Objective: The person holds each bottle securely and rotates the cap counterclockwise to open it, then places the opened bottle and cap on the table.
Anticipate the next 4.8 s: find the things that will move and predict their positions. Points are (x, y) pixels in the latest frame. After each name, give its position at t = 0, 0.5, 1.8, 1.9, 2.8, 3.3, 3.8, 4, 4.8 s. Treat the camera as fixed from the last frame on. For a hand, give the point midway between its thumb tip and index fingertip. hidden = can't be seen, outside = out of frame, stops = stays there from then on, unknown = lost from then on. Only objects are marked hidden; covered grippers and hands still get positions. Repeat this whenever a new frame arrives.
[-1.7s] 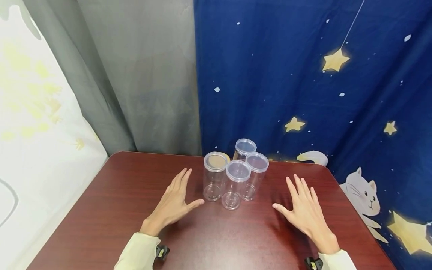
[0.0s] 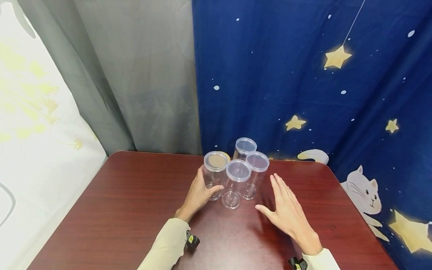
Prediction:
tall clear plastic jar: (214, 178) (213, 179) (225, 200) (226, 202) (226, 208) stops
clear round screw lid: (216, 160) (214, 163) (234, 191) (235, 193) (247, 202) stops
left hand: (210, 175) (208, 176) (219, 201) (220, 203) (228, 206) (230, 206) unknown
right hand: (261, 192) (260, 193) (250, 196) (249, 197) (239, 201) (239, 198) (238, 200) (237, 201) (240, 198)

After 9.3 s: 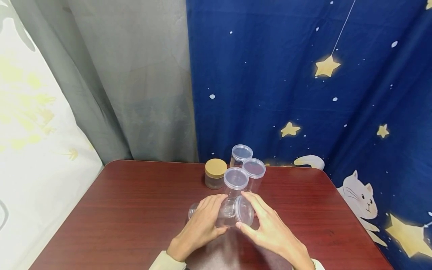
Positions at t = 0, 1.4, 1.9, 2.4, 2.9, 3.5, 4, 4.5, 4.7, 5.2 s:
tall clear plastic jar: (219, 212) (217, 213) (217, 212) (217, 213) (217, 213) (216, 212) (211, 208) (205, 203) (199, 199) (184, 186)
clear round screw lid: (245, 211) (243, 212) (243, 211) (244, 213) (243, 212) (244, 212) (246, 210) (247, 212) (248, 212) (254, 210)
left hand: (224, 212) (222, 213) (222, 213) (223, 213) (222, 214) (220, 213) (213, 206) (203, 202) (198, 198) (181, 187)
right hand: (235, 209) (233, 211) (234, 209) (233, 212) (233, 212) (234, 213) (236, 211) (240, 213) (241, 213) (247, 209)

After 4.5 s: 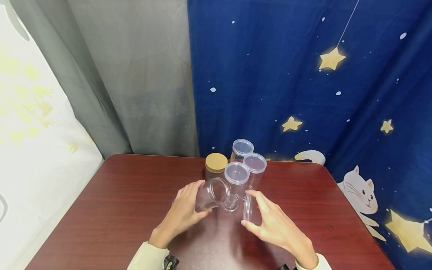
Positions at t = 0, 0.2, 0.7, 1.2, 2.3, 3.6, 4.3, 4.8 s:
tall clear plastic jar: (205, 198) (200, 194) (185, 181) (167, 170) (153, 164) (148, 165) stops
clear round screw lid: (248, 208) (248, 208) (255, 205) (259, 207) (273, 214) (280, 223) stops
left hand: (203, 197) (198, 193) (181, 182) (164, 170) (148, 161) (141, 165) (136, 169) (148, 165)
right hand: (241, 208) (242, 208) (248, 205) (251, 206) (267, 214) (275, 220) stops

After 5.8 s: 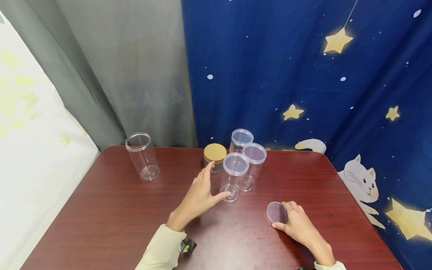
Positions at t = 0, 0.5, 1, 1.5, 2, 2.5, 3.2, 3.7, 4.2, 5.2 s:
tall clear plastic jar: (232, 180) (233, 180) (233, 180) (232, 180) (228, 178) (229, 179) (233, 187) (230, 192) (226, 192) (229, 197)
clear round screw lid: (236, 164) (235, 163) (235, 163) (236, 163) (232, 161) (236, 170) (244, 177) (253, 186) (253, 189) (252, 193)
left hand: (218, 178) (224, 174) (230, 175) (230, 175) (226, 174) (226, 179) (230, 185) (234, 190) (233, 192) (236, 197)
right hand: (274, 216) (274, 216) (274, 216) (273, 216) (274, 214) (273, 207) (265, 187) (248, 184) (246, 185) (245, 195)

